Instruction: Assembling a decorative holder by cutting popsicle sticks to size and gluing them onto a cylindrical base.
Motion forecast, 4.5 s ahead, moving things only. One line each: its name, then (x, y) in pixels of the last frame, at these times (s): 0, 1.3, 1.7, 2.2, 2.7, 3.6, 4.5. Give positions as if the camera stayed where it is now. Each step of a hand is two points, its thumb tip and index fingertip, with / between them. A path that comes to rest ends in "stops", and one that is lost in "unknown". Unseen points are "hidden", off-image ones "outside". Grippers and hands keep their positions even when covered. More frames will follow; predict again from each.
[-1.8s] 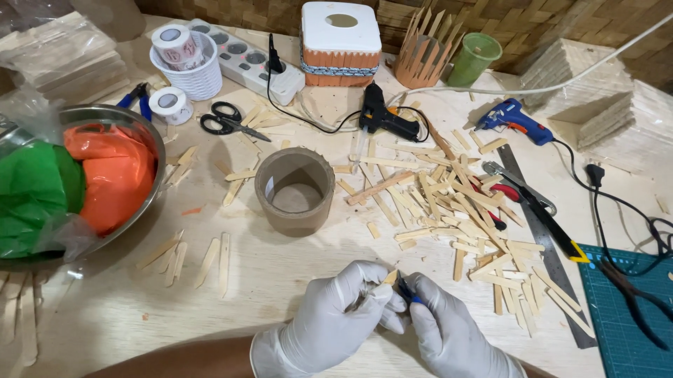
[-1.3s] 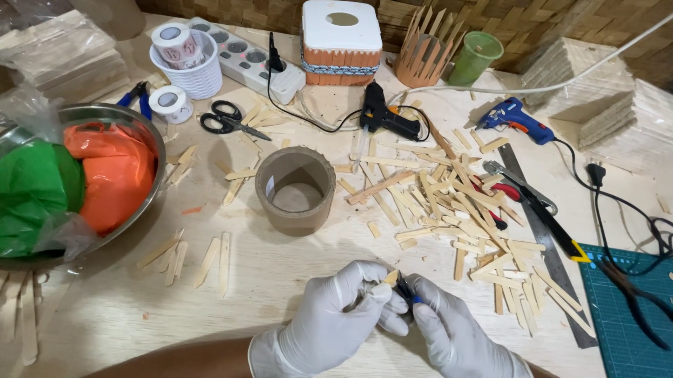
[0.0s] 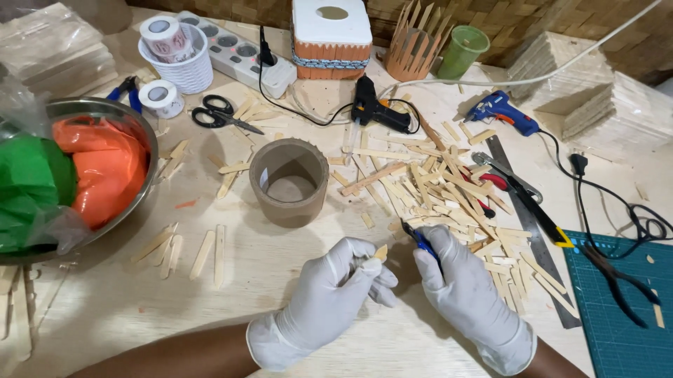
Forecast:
pointed popsicle stick: (376, 258) (398, 274) (390, 290) (388, 258) (385, 256) (376, 255) (377, 262)
blue-handled flush cutters: (421, 243) (421, 260) stops
left hand: (376, 262)/(377, 263) (398, 267)/(395, 260) (384, 268)/(385, 272) (388, 266)/(384, 260) (389, 267)/(385, 263) (383, 256)/(387, 251) (379, 262)/(389, 256)
right hand: (419, 254)/(420, 237) (393, 297)/(390, 305) (399, 325)/(391, 324) (420, 288)/(407, 299) (405, 277)/(397, 295) (393, 260)/(373, 263) (374, 138)/(395, 98)

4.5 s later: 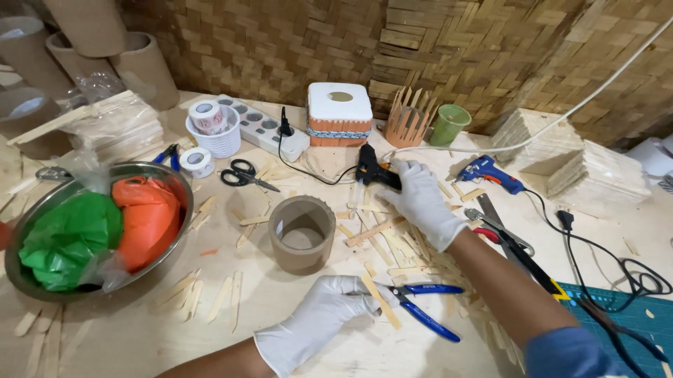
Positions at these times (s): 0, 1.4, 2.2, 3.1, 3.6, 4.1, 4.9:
pointed popsicle stick: (381, 301) (372, 279) (374, 284) (375, 285) (374, 285) (373, 286) (374, 291)
black hot glue gun: (374, 170) (450, 267) (433, 281) (430, 280) (429, 280) (428, 287) (445, 211)
left hand: (382, 301)/(391, 297) (369, 282)/(369, 270) (372, 289)/(365, 276) (373, 291)/(367, 280) stops
right hand: (376, 193)/(394, 160) (461, 276)/(453, 277) (441, 291)/(439, 276) (433, 285)/(425, 285) (433, 286)/(425, 286) (432, 297)/(425, 286) (453, 223)/(454, 249)

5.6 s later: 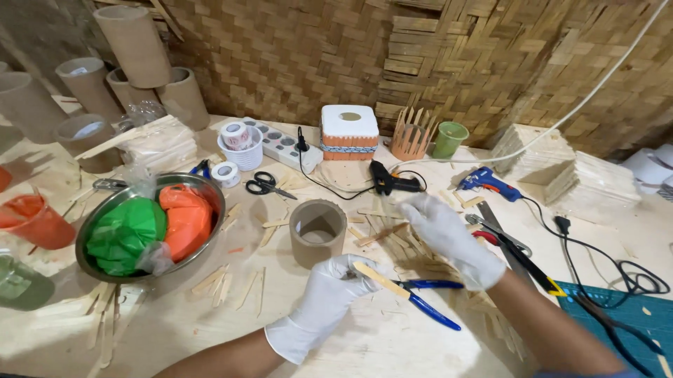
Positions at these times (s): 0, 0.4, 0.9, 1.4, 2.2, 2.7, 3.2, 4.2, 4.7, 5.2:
pointed popsicle stick: (382, 280) (409, 351) outside (422, 304) (394, 355) (391, 350) (390, 357) (389, 363) (385, 364) (383, 366)
cardboard cylinder partly covered with sticks: (318, 232) (318, 232) (318, 232) (321, 229) (378, 322) (380, 324) (381, 332) stops
left hand: (380, 282)/(377, 268) (409, 360)/(413, 340) (383, 357)/(399, 315) (340, 252)/(337, 223) (382, 364)/(379, 335) (383, 363)/(377, 318) (381, 374)/(380, 335) (380, 371)/(348, 375) (375, 362)/(352, 374) (377, 365)/(366, 366)
right hand: (400, 204)/(398, 209) (430, 357)/outside outside (431, 331)/(434, 342) (429, 370)/(426, 368) (423, 365)/(421, 363) (425, 369)/(423, 372) (421, 368)/(422, 369) stops

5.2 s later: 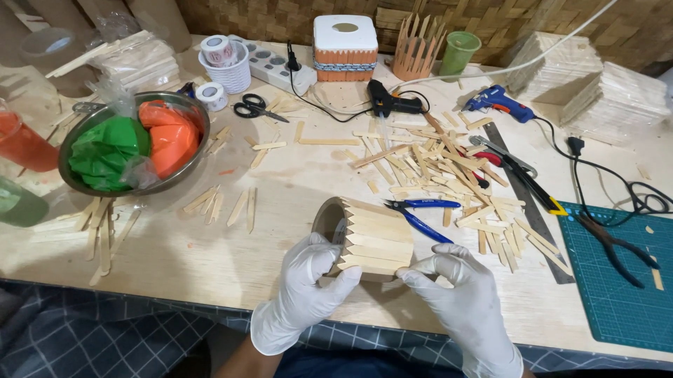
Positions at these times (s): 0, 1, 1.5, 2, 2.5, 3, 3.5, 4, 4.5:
pointed popsicle stick: (368, 269) (368, 271) (378, 242) (378, 186) (373, 200) (372, 210) hidden hidden hidden
cardboard cylinder partly covered with sticks: (363, 237) (365, 237) (374, 213) (381, 165) (377, 173) (378, 177) (376, 179) (301, 147) (309, 143)
left hand: (360, 266)/(350, 268) (356, 267)/(340, 270) (368, 246)/(366, 229) (382, 184)/(364, 153) (371, 198)/(370, 175) (378, 214)/(373, 203) (376, 225)/(342, 210) (313, 180)/(302, 160) (315, 188)/(317, 145)
right hand: (403, 272)/(406, 276) (399, 275)/(398, 281) (405, 249)/(408, 258) (379, 195)/(392, 195) (395, 212)/(387, 194) (393, 218)/(387, 215) (402, 214)/(394, 195) (394, 228)/(391, 212) (384, 249)/(377, 234)

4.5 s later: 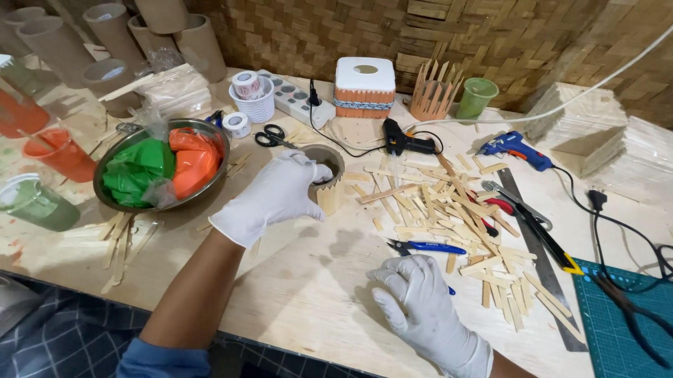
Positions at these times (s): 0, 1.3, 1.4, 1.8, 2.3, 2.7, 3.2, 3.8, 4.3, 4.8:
cardboard cylinder partly covered with sticks: (319, 177) (289, 157) (280, 143) (254, 132) (286, 149) (321, 173) stops
round-ended popsicle stick: (350, 176) (350, 176) (350, 176) (335, 170) (379, 170) (399, 196) (401, 211) (368, 221) (371, 226) (369, 227)
left hand: (320, 221)/(326, 179) (303, 179)/(294, 161) (295, 164)/(280, 142) (275, 146)/(256, 132) (306, 166)/(290, 150) (336, 196)/(331, 179) (369, 219)/(364, 182) (361, 210)/(354, 217) (361, 217)/(348, 227) (364, 218)/(347, 229)
right hand: (378, 291)/(374, 274) (385, 266)/(391, 259) (391, 248)/(394, 246) (344, 182)/(350, 175) (396, 184)/(399, 180) (418, 214)/(412, 204) (437, 197)/(388, 232) (406, 217)/(394, 217) (405, 206)/(399, 214) (380, 235)/(383, 231)

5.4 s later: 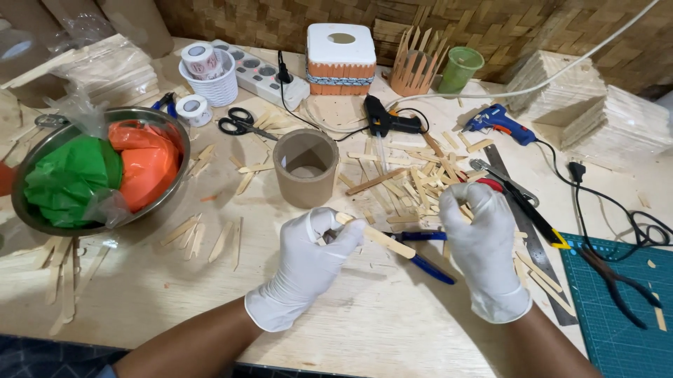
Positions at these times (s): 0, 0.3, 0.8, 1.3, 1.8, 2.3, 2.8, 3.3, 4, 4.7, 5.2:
round-ended popsicle stick: (376, 235) (373, 227) (372, 234) (369, 228) (384, 243) (393, 235) (389, 238) (387, 222) (375, 208) (370, 194) (458, 182)
plain popsicle stick: hidden hidden hidden hidden hidden hidden hidden hidden hidden (428, 159) (477, 218)
left hand: (362, 224)/(354, 235) (357, 218)/(351, 230) (361, 224)/(344, 238) (356, 219)/(343, 237) (365, 249)/(380, 232) (388, 252)/(386, 264) (362, 238)/(360, 266) (357, 228)/(360, 253) (351, 223)/(354, 246) (357, 218)/(366, 227) (444, 197)/(437, 173)
right hand: (448, 200)/(444, 202) (426, 207)/(423, 196) (375, 249)/(380, 261) (392, 245)/(384, 248) (416, 220)/(407, 223) (414, 214)/(402, 226) (400, 227)/(412, 241) (481, 191)/(484, 173) (479, 211)/(481, 190) (442, 163)/(450, 156) (523, 254)/(520, 245)

